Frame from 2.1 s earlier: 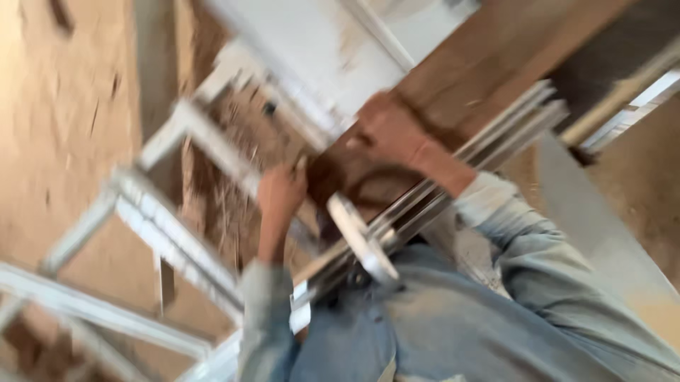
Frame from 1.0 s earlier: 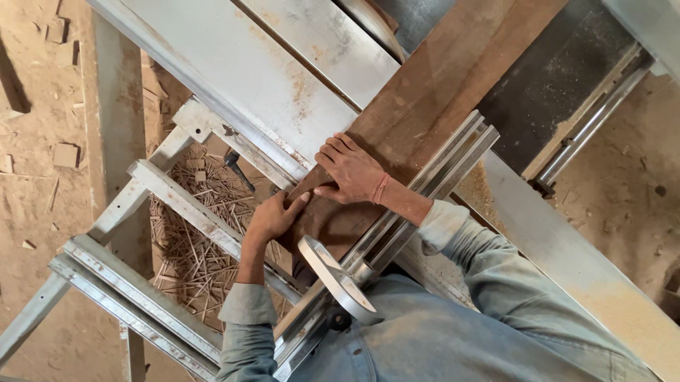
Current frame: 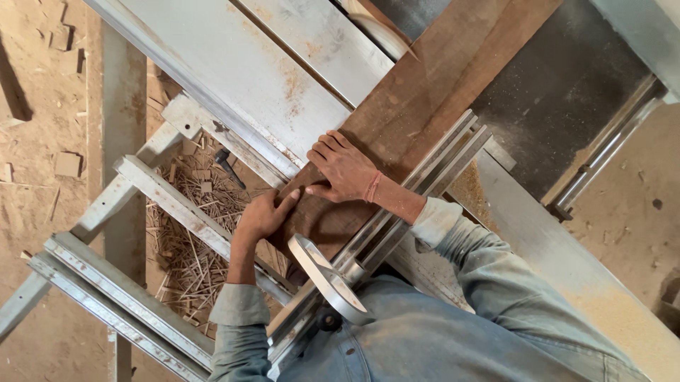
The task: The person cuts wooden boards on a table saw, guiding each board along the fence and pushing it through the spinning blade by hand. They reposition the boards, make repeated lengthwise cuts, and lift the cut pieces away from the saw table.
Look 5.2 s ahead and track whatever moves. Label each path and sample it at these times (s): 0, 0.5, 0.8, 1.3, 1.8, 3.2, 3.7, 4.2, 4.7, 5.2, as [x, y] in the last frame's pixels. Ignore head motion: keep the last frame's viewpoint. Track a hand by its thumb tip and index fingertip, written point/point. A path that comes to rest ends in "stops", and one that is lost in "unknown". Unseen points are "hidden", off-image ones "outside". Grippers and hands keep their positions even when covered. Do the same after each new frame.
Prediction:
dark brown wooden board: [402, 115] [397, 128] [391, 134] [374, 181] [325, 242] hidden hidden hidden hidden hidden
short dark brown wooden board: hidden hidden hidden [502, 87] [502, 87] [458, 241] [466, 242] [470, 239] [478, 232] [466, 239]
sliding saw carriage with aluminium fence: [303, 302] [302, 301] [300, 301] [299, 310] outside stops
left hand: [297, 194]/[282, 197] [302, 199]/[287, 196] [303, 198]/[288, 196] [308, 217]/[289, 220] [254, 304]/[207, 279] [481, 333]/[456, 313] [429, 318]/[424, 312] [428, 317]/[418, 312] [429, 328]/[418, 324] [477, 290]/[444, 283]
right hand: [307, 191]/[313, 154] [313, 198]/[319, 165] [314, 199]/[321, 165] [320, 215]/[324, 181] [309, 265]/[298, 229] [578, 290]/[570, 288] [640, 242]/[625, 223] [650, 240]/[603, 227] [645, 251]/[595, 233] [647, 287]/[624, 281]

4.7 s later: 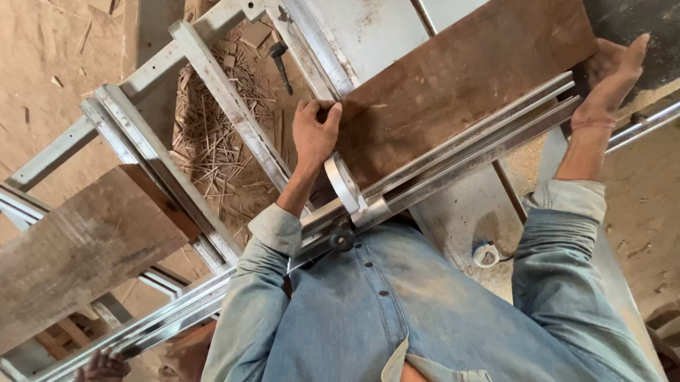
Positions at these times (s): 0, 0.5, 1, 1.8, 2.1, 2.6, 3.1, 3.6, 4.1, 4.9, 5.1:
short dark brown wooden board: [462, 85] [445, 92] [446, 87] [445, 88] [444, 83] [439, 77] [436, 73] [434, 69] [432, 64] [428, 61] [426, 60]
sliding saw carriage with aluminium fence: [313, 231] [313, 231] [317, 224] [317, 219] [316, 217] [311, 212] [307, 207] [303, 204] [302, 199] [296, 196] [294, 196]
left hand: [339, 106]/[332, 107] [416, 89]/[381, 77] [391, 89]/[380, 71] [383, 83]/[378, 69] [381, 76]/[376, 62] [374, 69]/[369, 57] [368, 67]/[364, 52] [368, 65]/[362, 47] [362, 60]/[358, 45] [356, 56]/[352, 42] [356, 54]/[350, 40]
right hand: [655, 39]/[598, 31] [631, 126]/[606, 123] [390, 85]/[397, 55] [377, 75]/[391, 48] [375, 69]/[389, 40] [366, 66]/[383, 32] [361, 64]/[379, 28] [357, 62]/[376, 25] [354, 56]/[374, 19] [347, 53]/[367, 16] [345, 52]/[365, 13]

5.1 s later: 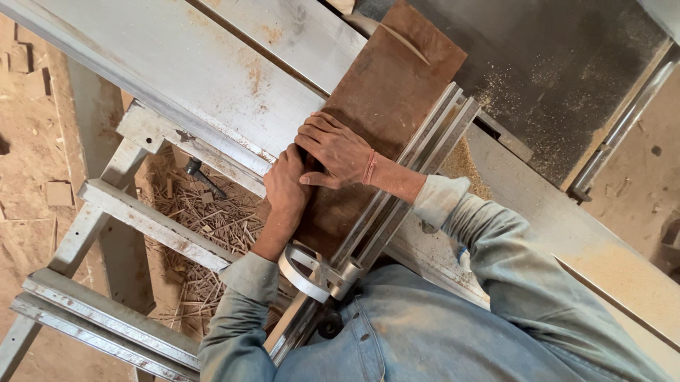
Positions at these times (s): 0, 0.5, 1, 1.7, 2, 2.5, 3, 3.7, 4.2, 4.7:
short dark brown wooden board: [362, 127] [338, 130] [334, 119] [335, 120] [334, 120] [325, 110] [215, 36] [93, 40] [88, 57] [84, 51]
sliding saw carriage with aluminium fence: [303, 313] [284, 302] [282, 286] [288, 283] [288, 283] [230, 260] stops
left hand: [304, 163]/[294, 154] [284, 146]/[274, 139] [280, 126]/[270, 127] [291, 129]/[277, 126] [277, 137]/[274, 124] [280, 157]/[272, 139] [210, 106]/[181, 101] [98, 107]/[112, 104] [107, 106]/[126, 104] [148, 151]/[151, 143]
right hand: [300, 186]/[301, 139] [276, 167]/[279, 124] [271, 151]/[275, 110] [276, 151]/[281, 112] [276, 153]/[282, 115] [275, 153]/[275, 113] [227, 136]/[225, 104] [177, 104]/[178, 104] [179, 158]/[156, 110] [184, 133]/[160, 122]

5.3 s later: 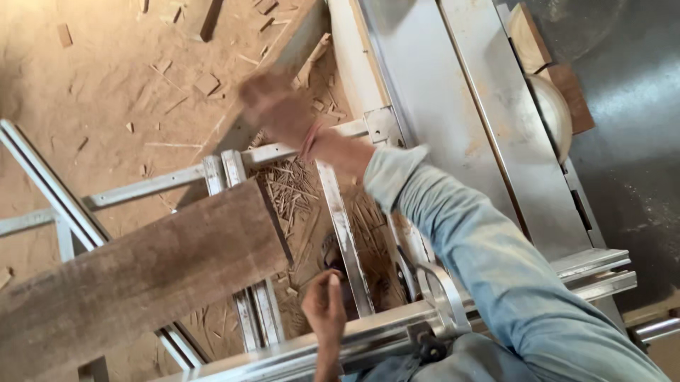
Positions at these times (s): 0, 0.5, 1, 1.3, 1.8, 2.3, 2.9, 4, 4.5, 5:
long wide wooden plank: [127, 292] [96, 311] [98, 309] [77, 305] [198, 281] [349, 245] [448, 248] [423, 273] [446, 293] [435, 306]
oval metal flip stop: [442, 297] [442, 297] [442, 297] [442, 297] [442, 297] [428, 299] [433, 366] outside outside outside
left hand: [334, 279]/[334, 273] [247, 335]/[233, 331] [203, 333]/[158, 323] [89, 336]/[75, 321] [169, 323]/[160, 290] [338, 281]/[334, 247] [454, 284]/[436, 235] [413, 247]/[383, 250] [433, 257]/[410, 251] [285, 294]/[268, 289]
right hand: [254, 94]/[241, 90] [265, 286]/[222, 282] [258, 267]/[238, 260] [255, 266]/[232, 252] [373, 229]/[347, 218] [442, 342]/[450, 286] outside outside outside [448, 273]/[456, 265]

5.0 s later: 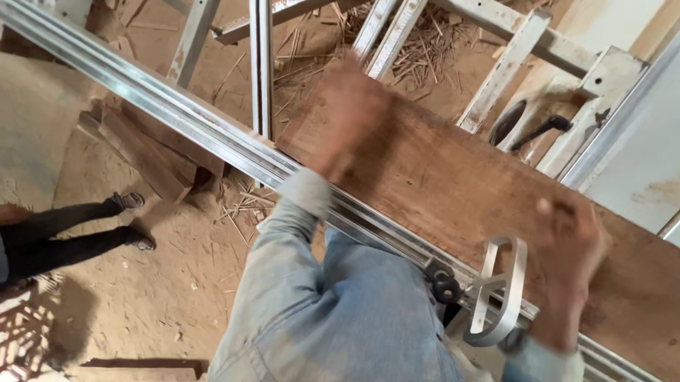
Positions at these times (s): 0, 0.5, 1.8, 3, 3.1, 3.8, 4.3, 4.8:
left hand: [382, 95]/[372, 78] [335, 88]/[318, 90] [433, 120]/[404, 114] [439, 122]/[410, 115] [439, 124]/[412, 117] [440, 124]/[405, 115] stops
right hand: [542, 201]/[553, 203] [495, 162]/[509, 171] [549, 210]/[588, 206] [552, 209]/[591, 210] [551, 209]/[590, 211] [551, 212]/[590, 209] [552, 210]/[592, 209] [546, 208]/[589, 207]

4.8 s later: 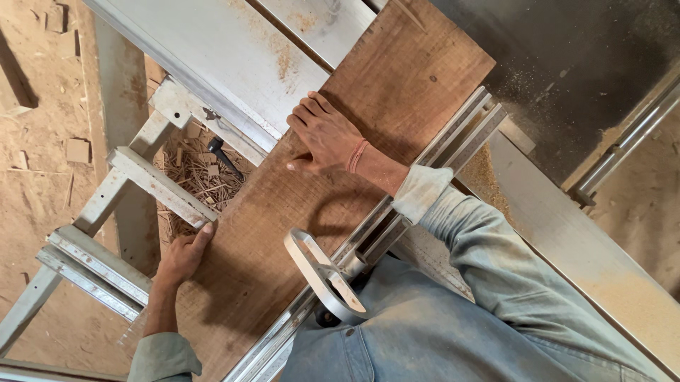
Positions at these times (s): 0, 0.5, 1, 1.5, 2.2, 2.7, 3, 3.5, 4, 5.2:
long wide wooden plank: [308, 189] [310, 186] [310, 185] [301, 193] [353, 252] [396, 282] [394, 275] [474, 211] [499, 196] [497, 199]
sliding saw carriage with aluminium fence: [303, 306] [303, 307] [304, 311] [305, 337] [385, 381] outside stops
left hand: [208, 227]/[204, 247] [206, 228]/[203, 247] [205, 226]/[202, 241] [202, 219]/[199, 229] [273, 270]/[261, 270] [255, 368]/[259, 373] [258, 371]/[268, 381] [326, 332]/[323, 344] [368, 302]/[362, 305] [371, 293]/[356, 297]
right hand: [285, 169]/[299, 120] [285, 168]/[299, 122] [285, 167]/[296, 119] [281, 165]/[291, 119] [353, 222]/[364, 175] [396, 288]/[387, 258] [354, 334]/[335, 306] [357, 309]/[356, 273] [390, 264]/[403, 240] [394, 273]/[403, 242]

